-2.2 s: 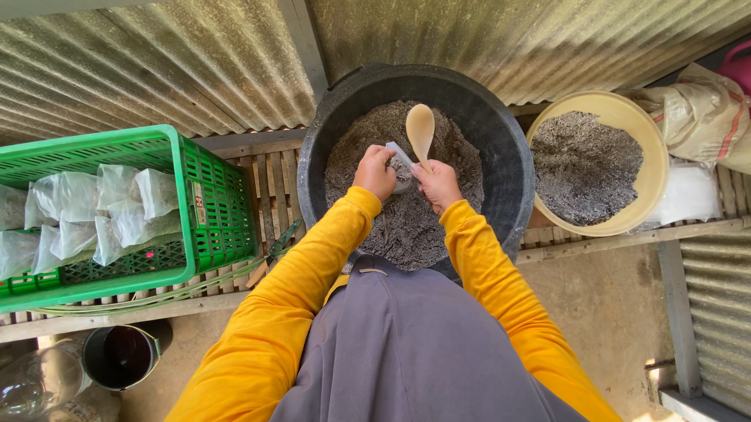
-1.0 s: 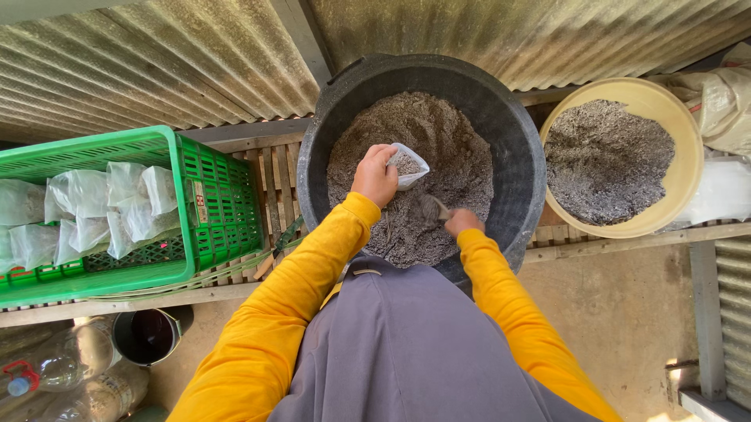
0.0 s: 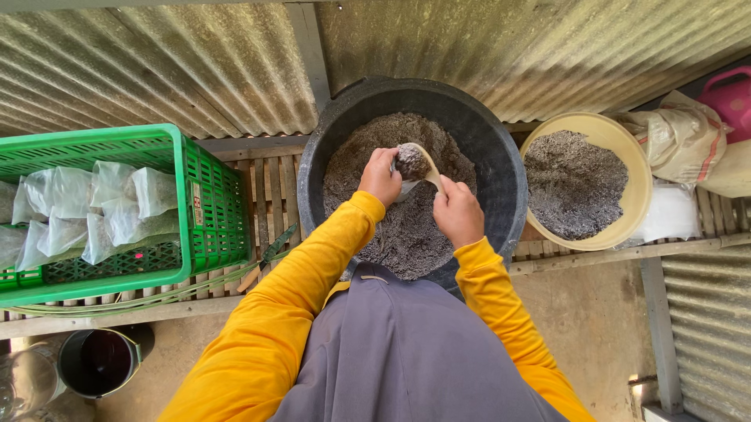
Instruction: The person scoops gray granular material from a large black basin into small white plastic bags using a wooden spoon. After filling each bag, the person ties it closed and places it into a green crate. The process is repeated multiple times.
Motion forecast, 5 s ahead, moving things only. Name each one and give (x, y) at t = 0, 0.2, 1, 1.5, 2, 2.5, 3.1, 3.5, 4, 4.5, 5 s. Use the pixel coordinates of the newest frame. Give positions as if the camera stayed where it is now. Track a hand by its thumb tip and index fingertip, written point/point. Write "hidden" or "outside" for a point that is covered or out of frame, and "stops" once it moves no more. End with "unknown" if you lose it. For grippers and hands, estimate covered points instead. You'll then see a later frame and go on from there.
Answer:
wooden spoon: (422, 165) (417, 161) (446, 240) (430, 247) (428, 176) (414, 162) (440, 216) (413, 249) (442, 196) (418, 163) (428, 229)
right hand: (440, 192)/(442, 175) (428, 198)/(436, 176) (455, 248)/(459, 248) (444, 251)/(442, 247) (446, 197)/(440, 187) (427, 192)/(432, 173) (451, 227)/(451, 220) (428, 255)/(425, 249) (461, 218)/(454, 205) (436, 192)/(439, 171) (443, 242)/(442, 234)

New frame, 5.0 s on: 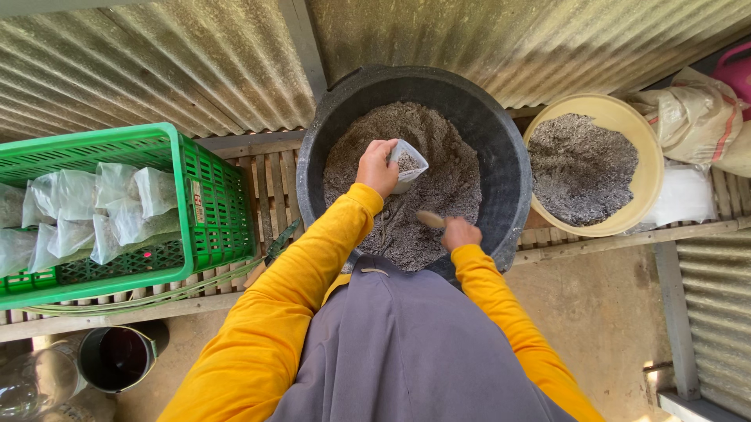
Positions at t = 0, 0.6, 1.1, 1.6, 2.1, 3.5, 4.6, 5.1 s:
wooden spoon: (433, 220) (435, 208) (424, 155) (448, 231) (444, 221) stops
small white plastic bag: (407, 165) (409, 164) (411, 169) (409, 164) (404, 172) (394, 172) stops
left hand: (393, 161)/(398, 141) (395, 160)/(401, 141) (397, 160)/(399, 140) (397, 167)/(406, 162) (392, 179)/(386, 164) (371, 169)/(377, 164) (381, 180)/(365, 132) (382, 171)/(379, 165)
right hand: (449, 233)/(447, 225) (459, 227)/(451, 215) (446, 180)/(446, 160) (458, 235)/(459, 220) (428, 169)/(431, 160) (411, 174)/(414, 164) (418, 163)/(419, 159) (420, 174)/(424, 148)

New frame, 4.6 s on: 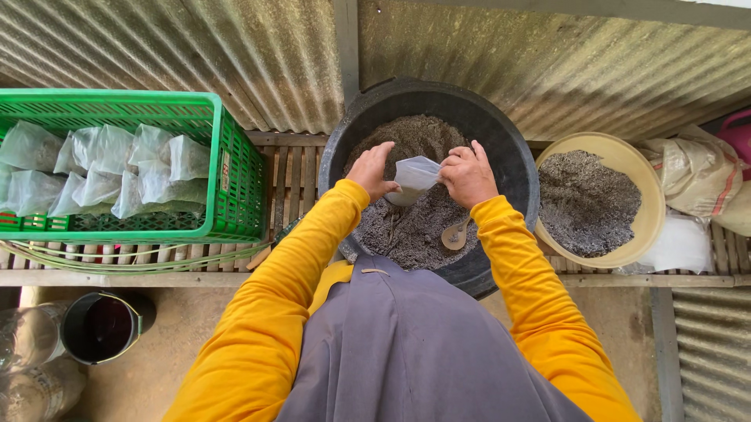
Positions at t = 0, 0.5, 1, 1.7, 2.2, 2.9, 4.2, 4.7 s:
small white plastic bag: (412, 179) (411, 185) (405, 189) (402, 186) (400, 194) (350, 181) (128, 190) (196, 210)
left hand: (400, 190)/(392, 143) (402, 182)/(400, 176) (393, 186)/(390, 183) (387, 178)/(374, 175) (385, 187)/(384, 183) (330, 177)/(329, 173) (119, 211)/(117, 205) (188, 229)/(192, 228)
right hand: (438, 179)/(440, 175) (440, 188)/(447, 165) (422, 188)/(423, 182) (424, 183)/(424, 178) (419, 191)/(417, 180) (368, 164)/(367, 158) (130, 163)/(122, 158) (189, 198)/(187, 198)

